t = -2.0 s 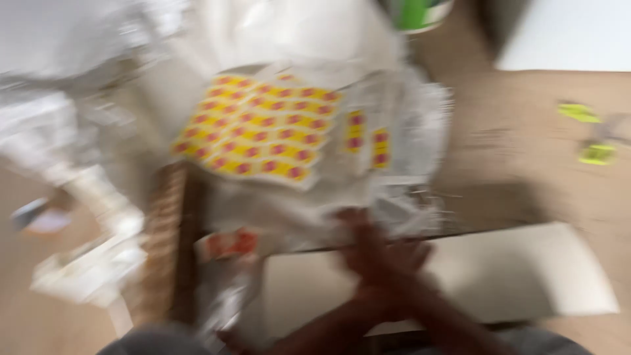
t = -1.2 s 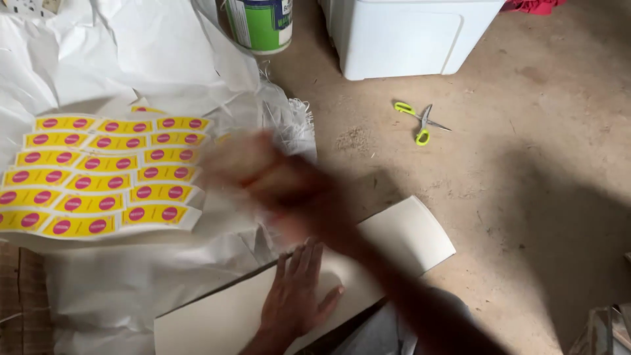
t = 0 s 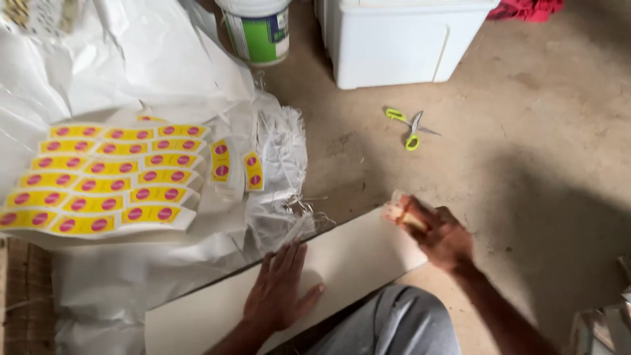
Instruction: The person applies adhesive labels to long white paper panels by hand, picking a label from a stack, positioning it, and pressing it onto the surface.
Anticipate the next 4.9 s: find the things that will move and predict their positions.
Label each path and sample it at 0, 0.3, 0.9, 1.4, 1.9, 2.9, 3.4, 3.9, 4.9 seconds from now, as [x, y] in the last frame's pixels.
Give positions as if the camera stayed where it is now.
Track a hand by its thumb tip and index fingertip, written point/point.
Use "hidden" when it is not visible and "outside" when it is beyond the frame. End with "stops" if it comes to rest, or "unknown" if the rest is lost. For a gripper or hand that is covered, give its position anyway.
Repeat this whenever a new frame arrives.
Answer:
stack of long white paper panels: [291, 291] [291, 291] [291, 291] [291, 291] [318, 270] [310, 274] [312, 279] stops
banded bundle of orange labels: [410, 217] [421, 221] [486, 220] [502, 247] [502, 247] [502, 247] [502, 247] [507, 199] [365, 215]
left hand: [319, 282]/[298, 238] [321, 278]/[298, 235] [320, 275]/[298, 231] [406, 223]/[379, 194] [421, 219]/[395, 194] [402, 189]/[392, 187] [404, 212]/[382, 185] [363, 268]/[343, 223] [340, 300]/[302, 240]
right hand: [416, 217]/[421, 189] [423, 231]/[433, 203] [472, 232]/[498, 206] [440, 248]/[439, 233] [441, 246]/[436, 237] [438, 249]/[441, 234] [463, 250]/[483, 230] [493, 210]/[522, 180] [366, 230]/[363, 198]

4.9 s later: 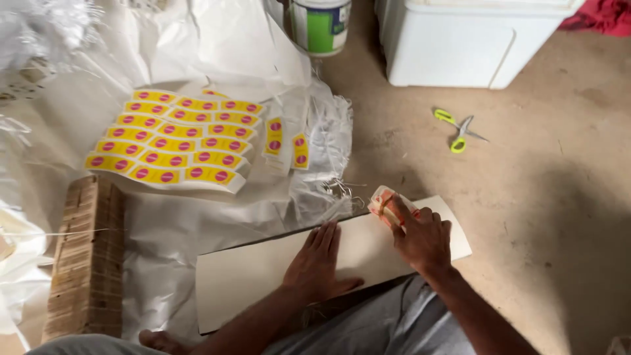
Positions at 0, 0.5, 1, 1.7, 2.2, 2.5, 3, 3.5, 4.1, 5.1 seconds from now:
stack of long white paper panels: [333, 259] [333, 259] [333, 259] [333, 259] [333, 259] [344, 263] [344, 257] [342, 232] [341, 258] [338, 253]
banded bundle of orange labels: [396, 211] [369, 195] [284, 247] [183, 259] [361, 168] [371, 180] stops
left hand: [362, 284]/[334, 225] [310, 305]/[289, 238] [239, 321]/[233, 246] [181, 220]/[178, 213] [227, 260]/[204, 270] [229, 265]/[208, 275] [233, 257]/[196, 265] [222, 231]/[189, 229] [228, 259]/[198, 268] [295, 305]/[267, 241]
right hand: [395, 225]/[397, 195] [367, 216]/[377, 180] [302, 253]/[304, 218] [231, 256]/[229, 217] [369, 176]/[375, 146] [373, 180]/[393, 158] [458, 186]/[473, 218] [473, 183]/[471, 206] [438, 202]/[454, 216] [298, 308]/[298, 233]

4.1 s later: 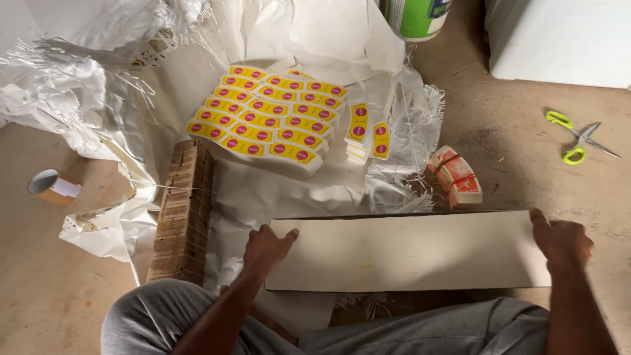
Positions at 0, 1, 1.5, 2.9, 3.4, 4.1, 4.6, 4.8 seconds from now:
left hand: [297, 233]/[269, 237] [358, 289]/[337, 222] [357, 288]/[336, 221] [368, 281]/[358, 211] [384, 275]/[364, 211] [291, 211]/[287, 213] [283, 228]/[285, 222] [306, 218]/[299, 204]
right hand: [531, 211]/[548, 229] [361, 292]/[369, 219] [360, 292]/[369, 218] [402, 235]/[415, 206] [525, 237]/[550, 235] [304, 290]/[305, 251] [299, 289]/[306, 256] [311, 289]/[316, 247]

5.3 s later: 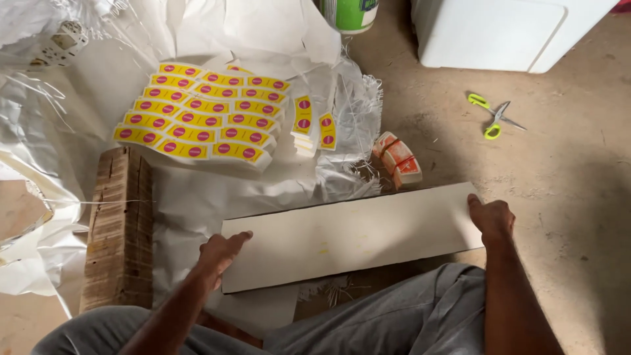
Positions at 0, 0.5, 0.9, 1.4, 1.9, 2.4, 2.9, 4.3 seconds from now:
stack of long white paper panels: [353, 239] [357, 207] [350, 213] [350, 232] [348, 234] [353, 238] [356, 239] [352, 246]
left hand: [252, 231]/[227, 244] [238, 202]/[200, 206] [242, 206]/[201, 210] [238, 212]/[220, 238] [249, 214]/[222, 245] [249, 222]/[218, 231] [243, 218]/[214, 226] [460, 207]/[468, 207]
right hand: [469, 195]/[487, 212] [530, 169]/[508, 202] [503, 170]/[485, 209] [473, 201]/[483, 217] [469, 212]/[474, 210] [479, 207]/[484, 204] [481, 210]/[486, 204] [478, 226]/[480, 228]

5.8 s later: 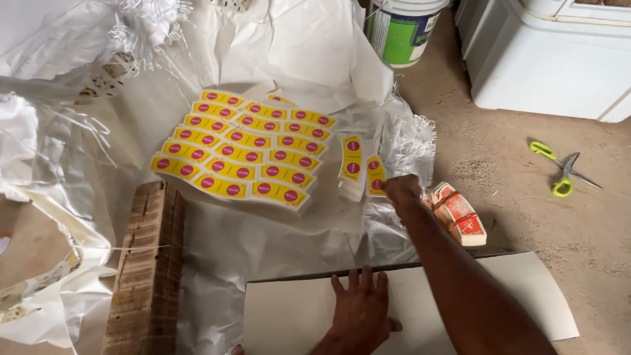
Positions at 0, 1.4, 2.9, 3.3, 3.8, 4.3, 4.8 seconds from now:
curved yellow label with white back: [376, 177] outside outside outside [624, 297] [618, 296] [613, 295]
left hand: [399, 331]/[378, 275] outside outside/[603, 321] [556, 315]/[584, 317] [565, 322]/[586, 316] [561, 329]/[581, 312] [566, 335]/[581, 312]
right hand: [375, 187]/[390, 189] outside outside outside [623, 299]/[620, 296] [628, 304]/[625, 302] [622, 305]/[620, 305]

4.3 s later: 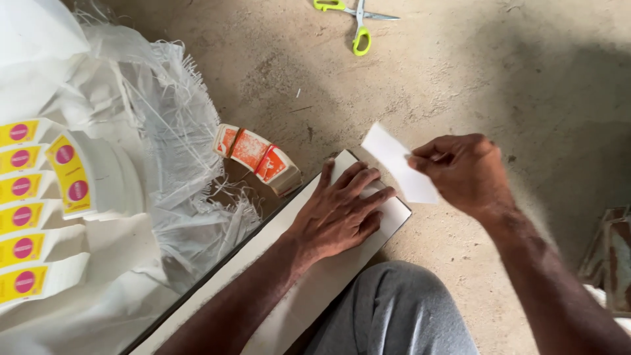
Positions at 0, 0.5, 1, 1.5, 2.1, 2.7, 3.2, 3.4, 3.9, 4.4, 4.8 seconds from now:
curved yellow label with white back: [400, 164] [397, 166] [393, 179] [394, 183] [386, 178] [376, 169] [432, 169] [331, 211] [176, 319] [132, 271] [133, 242]
left hand: [379, 220]/[389, 191] [383, 224]/[388, 191] [381, 228]/[387, 193] [383, 238]/[387, 199] [384, 237]/[383, 194] [379, 239]/[382, 195] [380, 249]/[377, 202] [248, 212]/[284, 208] [142, 316]/[173, 305] [101, 270]/[109, 264] [114, 256]/[102, 266]
right hand: [416, 160]/[416, 158] [412, 165]/[413, 163] [403, 177]/[401, 170] [397, 179]/[401, 174] [392, 176]/[392, 172] [382, 176]/[380, 182] [445, 159]/[432, 154] [339, 197]/[329, 181] [217, 332]/[190, 285] [238, 264]/[231, 220] [364, 183]/[383, 162]

